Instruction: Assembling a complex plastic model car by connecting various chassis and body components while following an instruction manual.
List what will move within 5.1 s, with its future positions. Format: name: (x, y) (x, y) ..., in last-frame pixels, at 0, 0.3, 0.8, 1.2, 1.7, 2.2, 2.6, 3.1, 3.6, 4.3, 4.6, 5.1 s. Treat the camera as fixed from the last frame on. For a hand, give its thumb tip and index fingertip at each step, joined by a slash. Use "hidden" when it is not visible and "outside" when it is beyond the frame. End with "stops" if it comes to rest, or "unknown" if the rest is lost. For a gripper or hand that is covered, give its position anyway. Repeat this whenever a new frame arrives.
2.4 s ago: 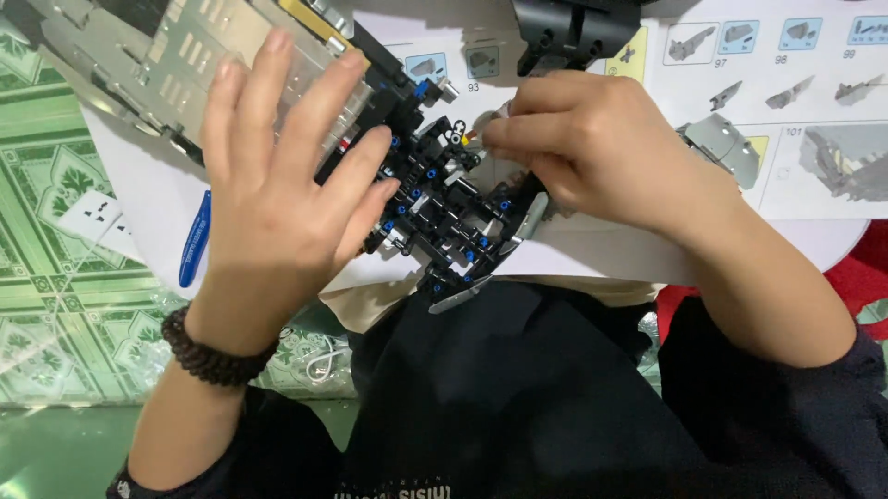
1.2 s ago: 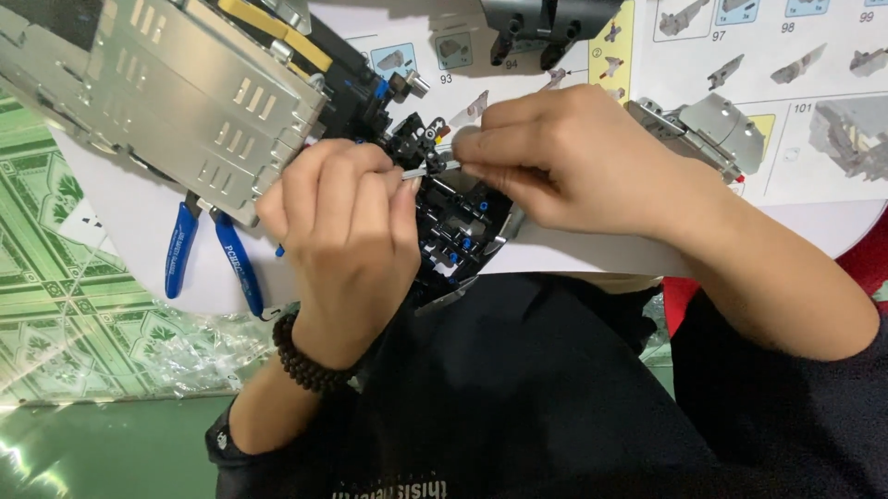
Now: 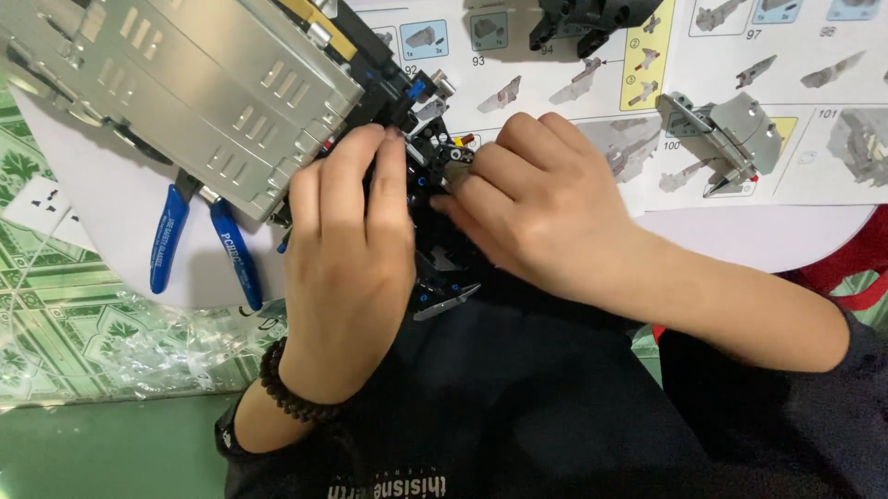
small gray axle link piece: (416, 154) (417, 167) (411, 160) (408, 166) (423, 174) hidden hidden hidden (427, 185) stops
left hand: (398, 195)/(400, 133) (377, 173)/(377, 127) (385, 181)/(388, 134) (386, 166)/(392, 141) (389, 172)/(394, 141) (393, 180)/(394, 141) (393, 169)/(396, 134) (430, 227)/(390, 139) (468, 208)/(385, 136) (454, 216)/(385, 141) (458, 212)/(382, 166) (445, 220)/(397, 155)
right hand: (446, 191)/(471, 192) (477, 189)/(478, 164) (446, 180)/(425, 141) (435, 189)/(428, 147) (446, 187)/(434, 147) (446, 175)/(422, 161) (448, 182)/(419, 161) (466, 197)/(429, 170) (499, 193)/(427, 167) (471, 245)/(430, 143) (485, 239)/(431, 141) (475, 234)/(427, 137)

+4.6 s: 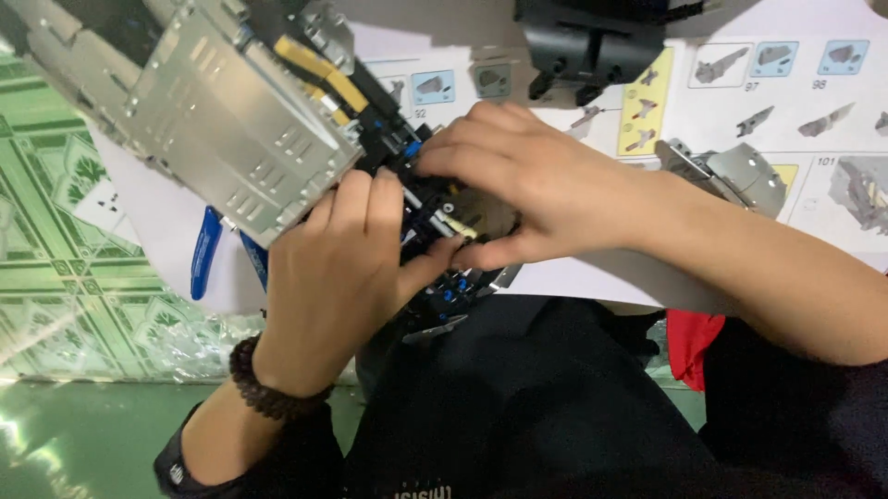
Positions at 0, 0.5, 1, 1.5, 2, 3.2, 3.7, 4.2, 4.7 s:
silver and black model car: (269, 152) (277, 144) (277, 153) (278, 156) (279, 156) (283, 158) (283, 165) (283, 155) (285, 150)
left hand: (451, 232)/(381, 188) (440, 238)/(396, 178) (444, 239)/(394, 182) (448, 229)/(392, 167) (438, 223)/(394, 162) (389, 214)/(389, 174) (382, 197)/(382, 178) (383, 192)/(383, 167) (385, 188)/(383, 169)
right hand: (475, 258)/(424, 167) (467, 253)/(421, 163) (481, 239)/(428, 164) (452, 222)/(427, 188) (452, 219)/(424, 180) (453, 239)/(426, 189) (465, 215)/(424, 176) (469, 196)/(418, 166) (453, 231)/(421, 174)

